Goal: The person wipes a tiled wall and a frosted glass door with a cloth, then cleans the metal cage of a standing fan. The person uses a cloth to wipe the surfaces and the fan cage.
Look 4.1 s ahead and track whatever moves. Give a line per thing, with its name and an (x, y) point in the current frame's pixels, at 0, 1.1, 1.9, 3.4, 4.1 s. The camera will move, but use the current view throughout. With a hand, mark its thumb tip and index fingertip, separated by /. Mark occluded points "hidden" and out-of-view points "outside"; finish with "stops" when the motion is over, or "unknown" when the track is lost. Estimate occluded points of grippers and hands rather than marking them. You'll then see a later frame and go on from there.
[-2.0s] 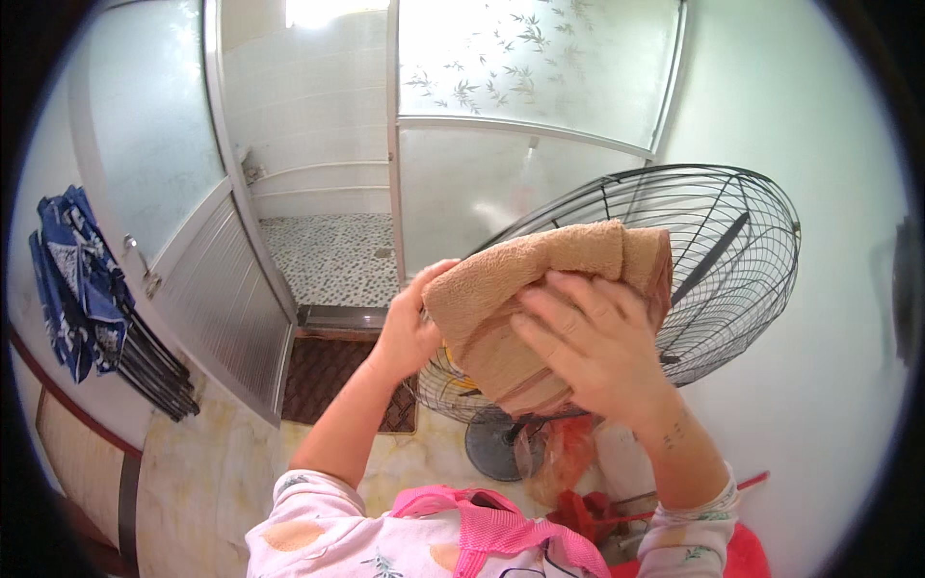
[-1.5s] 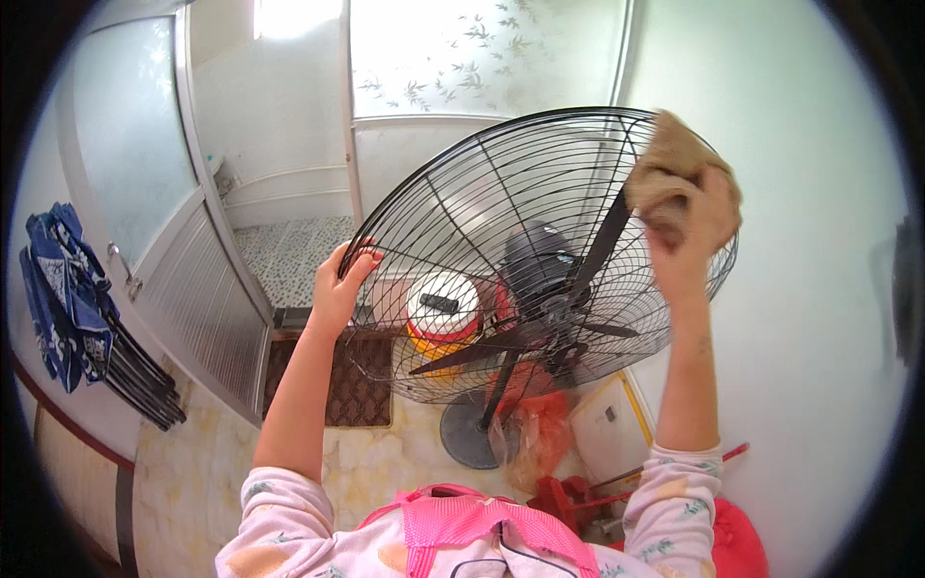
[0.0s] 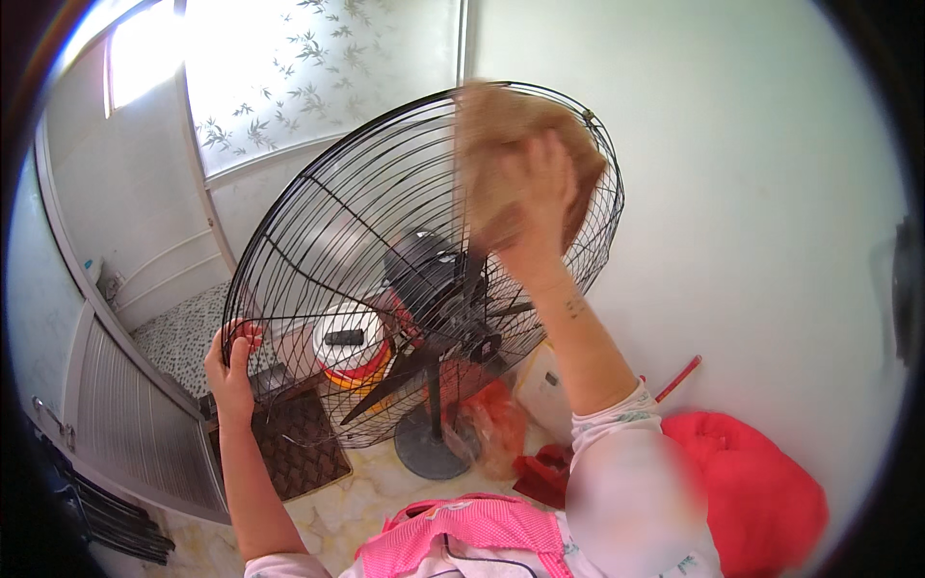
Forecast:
brown cloth: (523, 162) (594, 181) (490, 235) (575, 293) (512, 282)
left hand: (241, 333)/(247, 322) (216, 347)/(227, 333) (222, 346)/(232, 330) (233, 353)/(244, 338) (252, 349)/(253, 336)
right hand: (488, 212)/(514, 161) (555, 217)/(586, 181) (464, 283)/(470, 228) (554, 289)/(578, 274) (503, 288)/(503, 281)

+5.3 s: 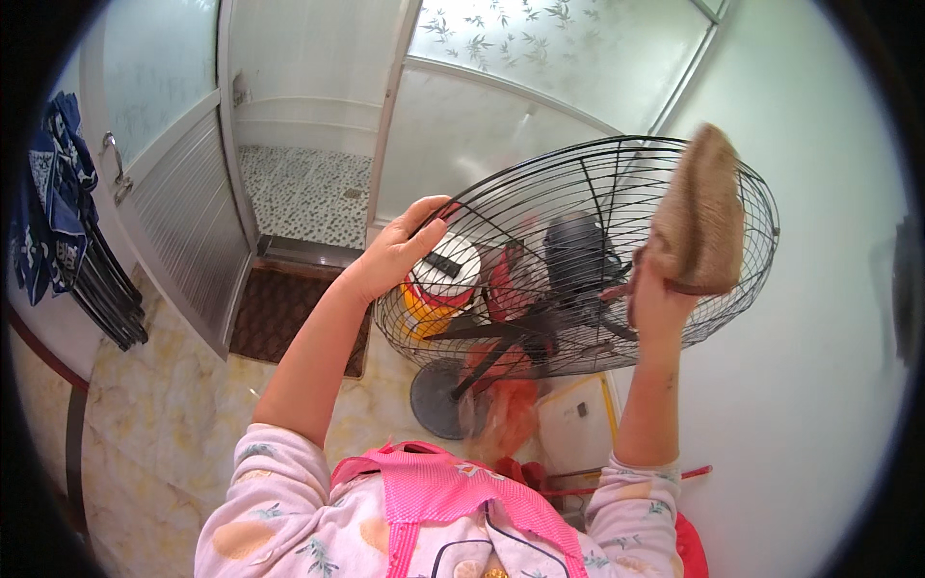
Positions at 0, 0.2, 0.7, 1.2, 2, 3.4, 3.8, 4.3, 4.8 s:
brown cloth: (697, 217) (491, 281) (565, 261) (588, 214) (772, 279) (674, 240) (748, 289) (727, 249) (695, 272)
left hand: (445, 223)/(453, 204) (445, 215)/(464, 205) (447, 217)/(464, 211) (435, 224)/(452, 218) (428, 220)/(453, 219) (391, 215)/(429, 224) (396, 216)/(434, 223) (395, 219)/(432, 223) (389, 228)/(424, 228)
right hand: (614, 254)/(643, 208) (482, 311)/(457, 271) (550, 288)/(547, 245) (541, 252)/(559, 188) (760, 269)/(760, 272) (646, 267)/(676, 235) (722, 290)/(745, 286) (691, 262)/(713, 252) (666, 279)/(693, 259)

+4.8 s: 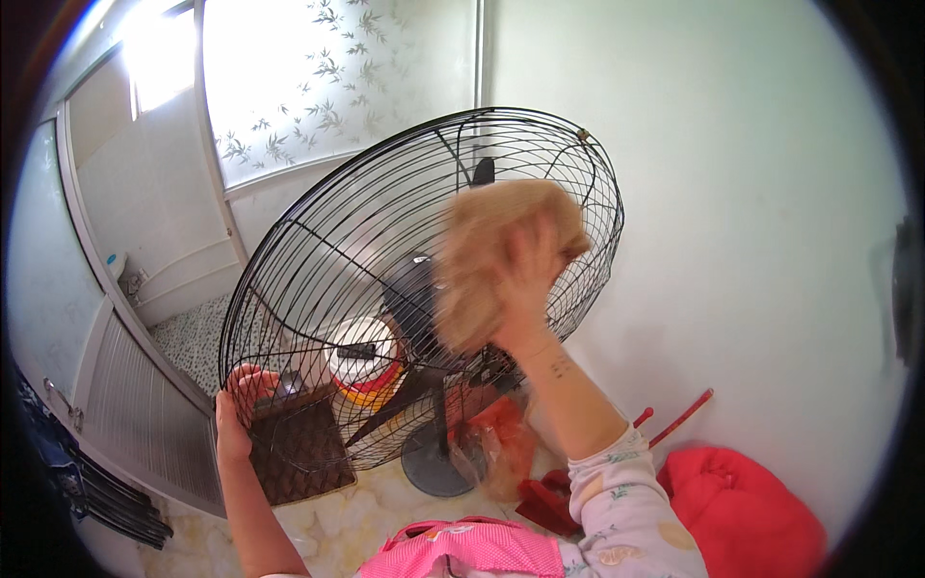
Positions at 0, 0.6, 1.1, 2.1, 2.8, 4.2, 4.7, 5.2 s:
brown cloth: (503, 253) (613, 222) (395, 343) (432, 242) (353, 440) (510, 268) (407, 418) (560, 322)
left hand: (215, 389)/(251, 368) (219, 385)/(257, 364) (237, 382)/(266, 369) (252, 365)/(277, 343) (249, 360)/(276, 344) (204, 367)/(248, 345) (203, 364)/(249, 346) (209, 358)/(229, 327)
right hand: (478, 280)/(488, 243) (582, 230)/(600, 222) (408, 363)/(367, 357) (394, 318)/(411, 265) (376, 445)/(347, 440) (472, 297)/(482, 272) (398, 437)/(393, 405) (551, 322)/(561, 311)

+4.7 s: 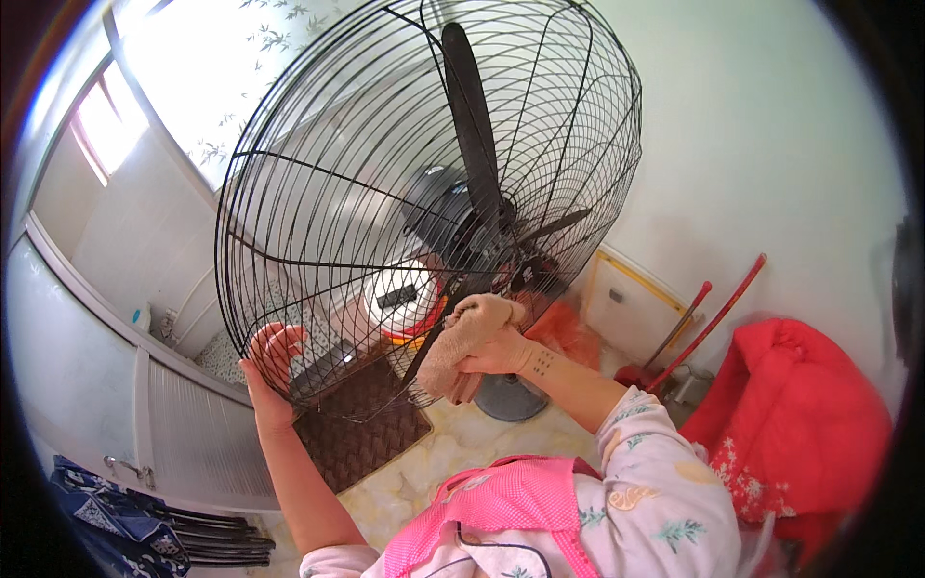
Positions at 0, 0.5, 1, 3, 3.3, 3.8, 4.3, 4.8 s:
brown cloth: (465, 344) (601, 198) (454, 259) (639, 199) (629, 254) (555, 341) (599, 348) (569, 332)
left hand: (234, 360)/(277, 323) (235, 350)/(249, 311) (275, 260)/(211, 240) (277, 273)/(199, 251) (405, 369)/(315, 320) (523, 289)/(533, 281) (575, 329)/(576, 310) (612, 374)/(600, 328)
right hand: (461, 367)/(447, 335) (591, 199)/(598, 186) (456, 286)/(449, 280) (656, 187)/(645, 180) (677, 226)/(636, 200) (612, 321)/(578, 301) (630, 335)/(599, 311) (617, 338)/(581, 324)

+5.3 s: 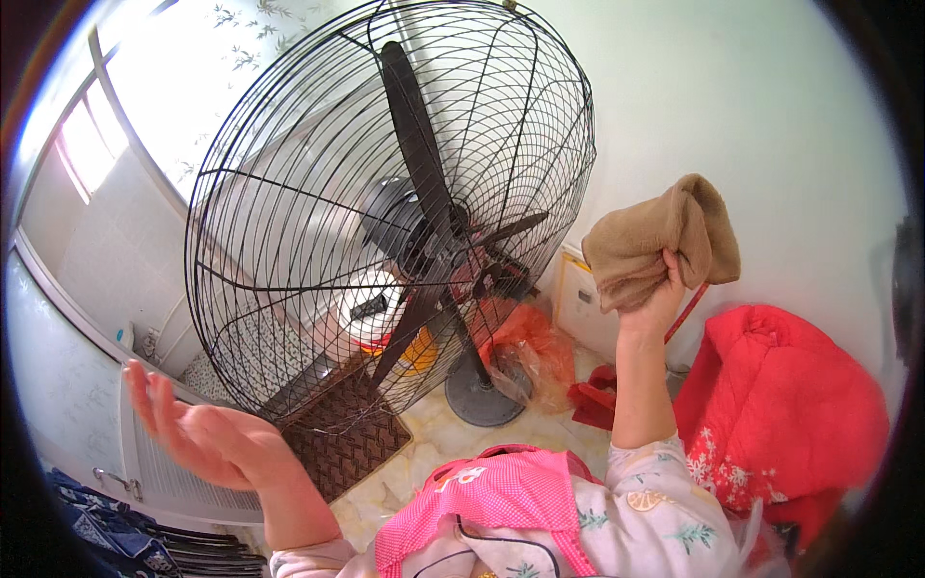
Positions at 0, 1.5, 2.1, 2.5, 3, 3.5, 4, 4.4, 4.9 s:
brown cloth: (662, 243) (505, 103) (575, 108) (458, 164) (567, 209) (415, 269) (556, 216) (399, 332) (554, 230)
left hand: (200, 399)/(156, 357) (237, 295)/(186, 289) (242, 295)/(190, 290) (238, 295)/(190, 290) (241, 297)/(190, 292) (240, 294)/(191, 289) (245, 292)/(194, 289) stops
right hand: (664, 243)/(649, 221) (498, 133)/(504, 100) (542, 134)/(554, 125) (459, 199)/(458, 158) (547, 213)/(558, 204) (424, 288)/(408, 281) (525, 218)/(539, 204) (406, 359)/(401, 357) (547, 221)/(552, 211)

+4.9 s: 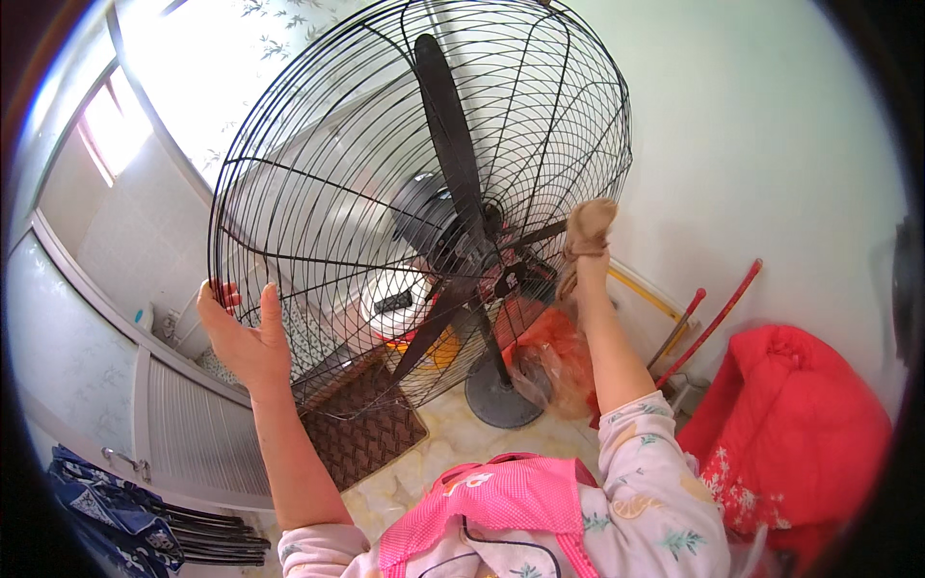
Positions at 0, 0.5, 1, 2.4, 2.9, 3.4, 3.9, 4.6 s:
brown cloth: (587, 236) (405, 284) (561, 67) (298, 233) (363, 119) (374, 218) (374, 278) (560, 118)
left hand: (269, 283)/(215, 277) (271, 289)/(215, 284) (295, 281)/(226, 279) (297, 302)/(233, 278) (305, 340)/(252, 336) (296, 356)/(249, 350) (290, 357)/(249, 352) (285, 360)/(246, 350)
right hand: (581, 226)/(585, 216) (418, 296)/(399, 282) (512, 107)/(550, 69) (333, 252)/(293, 244) (372, 193)/(352, 130) (389, 254)/(360, 234) (393, 311)/(367, 294) (521, 161)/(550, 118)

